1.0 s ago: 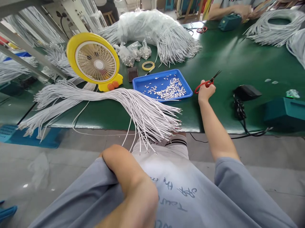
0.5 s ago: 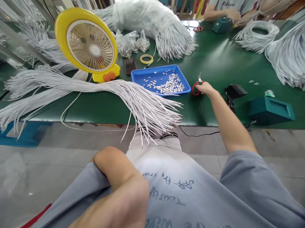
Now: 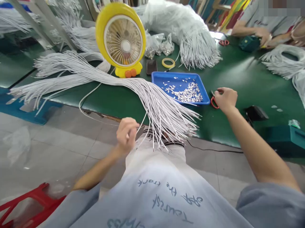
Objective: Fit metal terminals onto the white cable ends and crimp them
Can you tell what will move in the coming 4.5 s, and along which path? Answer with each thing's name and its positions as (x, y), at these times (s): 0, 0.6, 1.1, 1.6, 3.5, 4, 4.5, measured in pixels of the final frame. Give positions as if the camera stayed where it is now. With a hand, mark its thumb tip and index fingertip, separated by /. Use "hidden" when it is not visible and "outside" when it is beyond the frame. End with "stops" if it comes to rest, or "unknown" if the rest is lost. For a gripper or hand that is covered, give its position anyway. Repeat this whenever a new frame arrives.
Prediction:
red-handled scissors: (215, 99) (224, 99) stops
bundle of white cables: (129, 84) (130, 85) (131, 86) (125, 89) hidden (167, 123) (141, 107)
right hand: (213, 92)/(213, 92) (180, 107)/(186, 103) (170, 121)/(172, 122) (147, 152)/(143, 144) unknown

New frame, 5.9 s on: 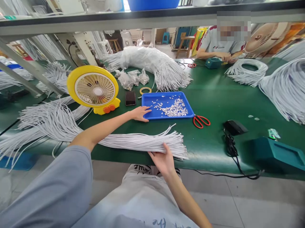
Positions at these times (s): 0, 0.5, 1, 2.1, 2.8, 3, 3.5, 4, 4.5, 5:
bundle of white cables: (114, 141) (107, 138) (128, 139) stops
black power adapter: (235, 127) (235, 127) (235, 127) (223, 132) (228, 163) (227, 163) (233, 166) (234, 163) (230, 149) outside
teal machine with green button: (279, 156) (279, 156) (279, 156) (279, 156) (279, 156) (279, 156) (267, 155) (217, 131) (220, 130) (219, 133)
left hand: (148, 122)/(151, 111) (143, 152)/(143, 134) (147, 143)/(146, 123) (149, 144)/(148, 128) (222, 177)/(231, 153) (225, 170)/(231, 153) (230, 173)/(230, 156) (240, 173)/(233, 152) (222, 157)/(232, 135) (219, 143)/(228, 124)
right hand: (162, 143)/(159, 140) (186, 149)/(184, 148) (210, 123)/(210, 118) (220, 134)/(227, 123) (220, 168)/(220, 150) (232, 157)/(231, 152) (254, 146)/(280, 142) (221, 136)/(213, 117) (222, 156)/(237, 150) (291, 158)/outside

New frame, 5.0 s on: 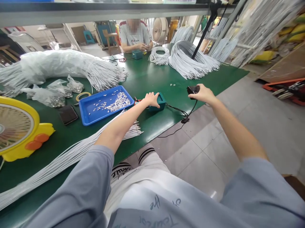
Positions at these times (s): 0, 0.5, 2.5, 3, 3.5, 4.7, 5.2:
black power adapter: (193, 90) (179, 85) (179, 89) stops
teal machine with green button: (157, 102) (157, 104) (152, 110) (153, 108) stops
right hand: (187, 96)/(196, 86) (179, 84)/(181, 82) (144, 99)/(147, 94) (151, 108)/(152, 97) (152, 106)/(152, 96) (129, 108)/(126, 106) (124, 111)/(121, 113)

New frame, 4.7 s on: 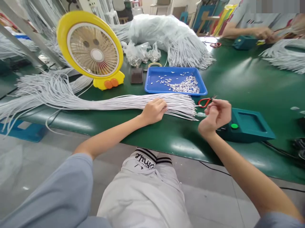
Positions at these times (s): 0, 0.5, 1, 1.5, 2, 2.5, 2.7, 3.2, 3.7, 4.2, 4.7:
single white cable: hidden (146, 117) (142, 117) (138, 116) (134, 116) (148, 134) (148, 135) (148, 140) stops
left hand: (166, 107)/(164, 108) (180, 141)/(179, 140) (166, 109)/(166, 110) (161, 107)/(160, 107) (177, 131)/(172, 133) (178, 120)/(172, 122) (177, 123)/(174, 124) (180, 119)/(175, 121) (178, 122)/(173, 122) (181, 120)/(176, 121) (181, 119)/(175, 120)
right hand: (213, 104)/(209, 100) (199, 104)/(195, 104) (203, 104)/(203, 101) (172, 121)/(172, 120) (177, 116)/(174, 111) (184, 108)/(181, 106) (181, 109)/(181, 111) (176, 114)/(177, 111) (176, 115)/(178, 108) (175, 115)/(178, 110) (176, 114)/(181, 110)

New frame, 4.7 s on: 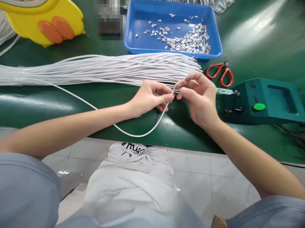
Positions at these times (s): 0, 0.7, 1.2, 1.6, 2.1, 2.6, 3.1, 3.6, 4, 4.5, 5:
left hand: (186, 98)/(173, 99) (185, 98)/(175, 100) (187, 99)/(175, 102) (186, 102)/(173, 101) (184, 101)/(168, 98) (185, 100)/(173, 101) (186, 96)/(175, 102) (185, 91)/(173, 100) (185, 93)/(173, 99) stops
right hand: (178, 88)/(186, 82) (176, 92)/(186, 84) (178, 87)/(176, 90) (181, 88)/(181, 83) (176, 91)/(180, 83) (176, 91)/(183, 81) (182, 90)/(184, 81) (185, 91)/(185, 81) (186, 86)/(189, 78) (179, 88)/(180, 80) (177, 90)/(180, 78)

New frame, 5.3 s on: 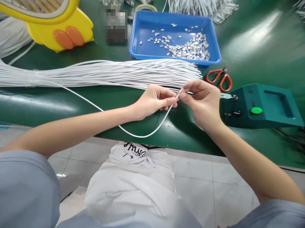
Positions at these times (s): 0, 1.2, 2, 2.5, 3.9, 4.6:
teal machine with green button: (267, 105) (267, 105) (267, 105) (267, 105) (257, 112) (243, 120)
single white cable: (136, 136) (127, 142) (127, 135) (124, 141) (124, 133) (124, 136)
left hand: (188, 101)/(178, 104) (176, 96)/(175, 101) (170, 91)/(171, 93) (174, 97)/(173, 100) (170, 104)/(175, 95) (173, 108)/(178, 99)
right hand: (176, 94)/(183, 88) (179, 93)/(177, 85) (179, 90)/(178, 90) (178, 93)/(174, 90) (221, 103)/(220, 99) (208, 108)/(205, 105)

